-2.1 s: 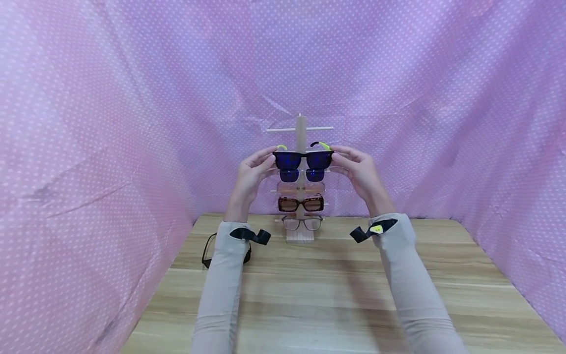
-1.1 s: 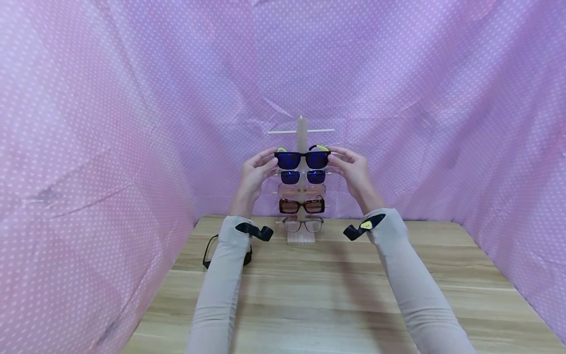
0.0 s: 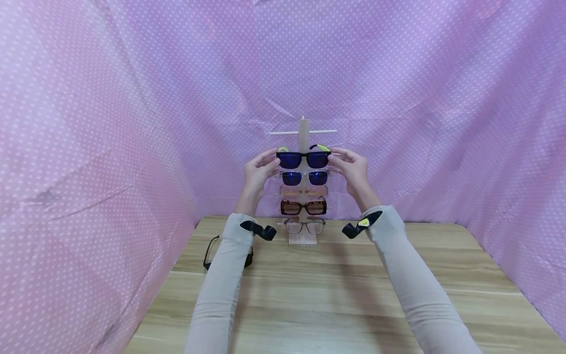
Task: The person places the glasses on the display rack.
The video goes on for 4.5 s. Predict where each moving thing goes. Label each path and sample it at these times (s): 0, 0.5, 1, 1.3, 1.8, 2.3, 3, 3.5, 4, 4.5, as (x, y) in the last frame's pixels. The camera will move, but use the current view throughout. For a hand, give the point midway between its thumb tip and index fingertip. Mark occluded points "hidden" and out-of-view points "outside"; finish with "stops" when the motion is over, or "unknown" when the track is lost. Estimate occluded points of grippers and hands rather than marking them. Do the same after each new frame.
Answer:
left hand: (275, 155) (275, 154) (275, 153) (275, 153) (275, 153) (273, 158) (253, 180) (223, 201) (202, 222) (199, 240)
right hand: (329, 152) (329, 152) (328, 153) (329, 153) (330, 153) (333, 158) (322, 177) (295, 204) (278, 222) (267, 240)

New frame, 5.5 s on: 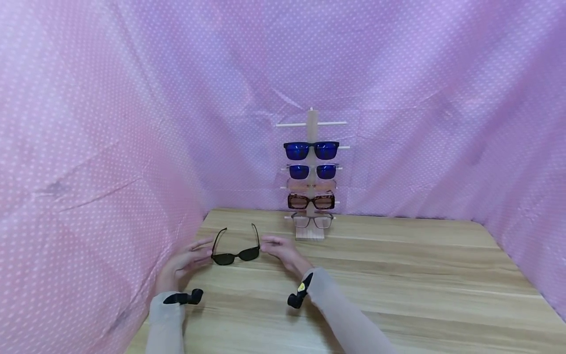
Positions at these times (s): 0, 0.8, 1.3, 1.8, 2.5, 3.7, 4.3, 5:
black sunglasses with dark lenses: (236, 256) (239, 255) (243, 251) (244, 251) (245, 249) (242, 235) (240, 219) (239, 201)
left hand: (207, 248) (211, 251) (218, 248) (220, 252) (220, 250) (213, 235) (209, 218) (206, 194)
right hand: (258, 246) (261, 244) (262, 244) (263, 243) (264, 242) (265, 224) (266, 207) (268, 190)

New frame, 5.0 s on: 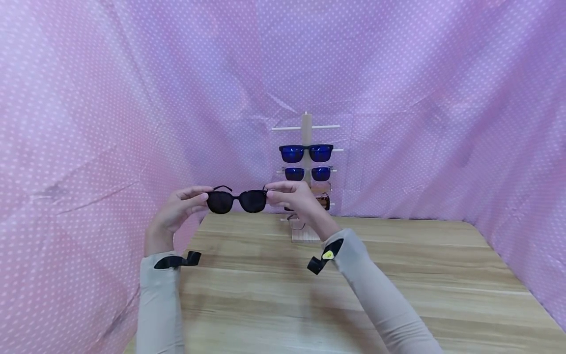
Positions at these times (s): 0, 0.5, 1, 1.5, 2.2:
black sunglasses with dark lenses: (236, 201) (237, 188) (238, 177) (245, 167) (280, 161)
left hand: (204, 196) (203, 182) (198, 170) (205, 162) (240, 158)
right hand: (265, 192) (267, 180) (270, 168) (277, 159) (314, 154)

